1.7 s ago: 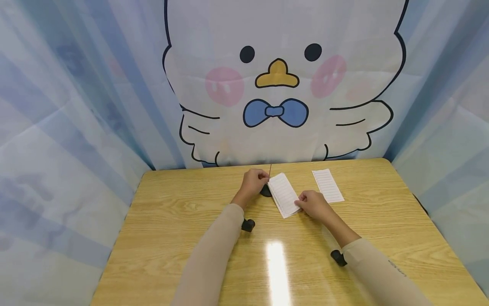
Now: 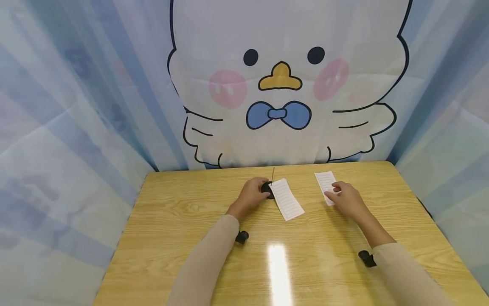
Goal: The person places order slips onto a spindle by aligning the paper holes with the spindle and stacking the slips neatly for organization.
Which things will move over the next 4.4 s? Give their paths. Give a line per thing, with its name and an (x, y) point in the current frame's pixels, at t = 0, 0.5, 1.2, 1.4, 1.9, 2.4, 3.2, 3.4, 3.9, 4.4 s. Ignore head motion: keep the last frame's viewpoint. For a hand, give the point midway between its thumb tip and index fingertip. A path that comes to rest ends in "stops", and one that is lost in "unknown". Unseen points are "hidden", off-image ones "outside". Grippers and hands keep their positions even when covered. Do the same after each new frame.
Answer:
white lined order slip: (329, 187) (329, 187) (329, 187) (331, 189) (329, 186) (330, 187) (336, 177) (334, 175) (319, 166) (305, 162)
left hand: (270, 185) (271, 187) (271, 188) (271, 188) (271, 188) (271, 188) (269, 186) (267, 181) (263, 163) (271, 151)
right hand: (328, 188) (339, 191) (341, 198) (340, 198) (339, 198) (340, 194) (349, 185) (347, 182) (333, 173) (319, 171)

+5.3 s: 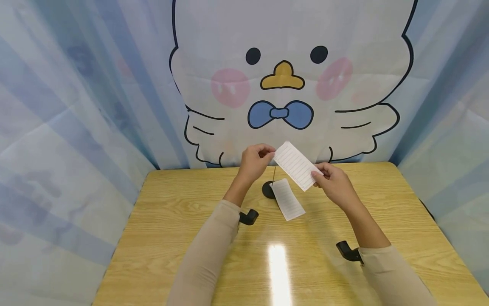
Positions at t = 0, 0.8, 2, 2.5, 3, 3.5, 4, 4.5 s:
white lined order slip: (296, 166) (296, 171) (295, 175) (295, 176) (295, 175) (294, 176) (294, 177) (293, 183)
left hand: (276, 153) (278, 158) (278, 162) (278, 162) (278, 162) (278, 162) (278, 163) (276, 168)
right hand: (312, 171) (313, 176) (313, 180) (312, 180) (312, 180) (312, 182) (309, 184) (307, 189)

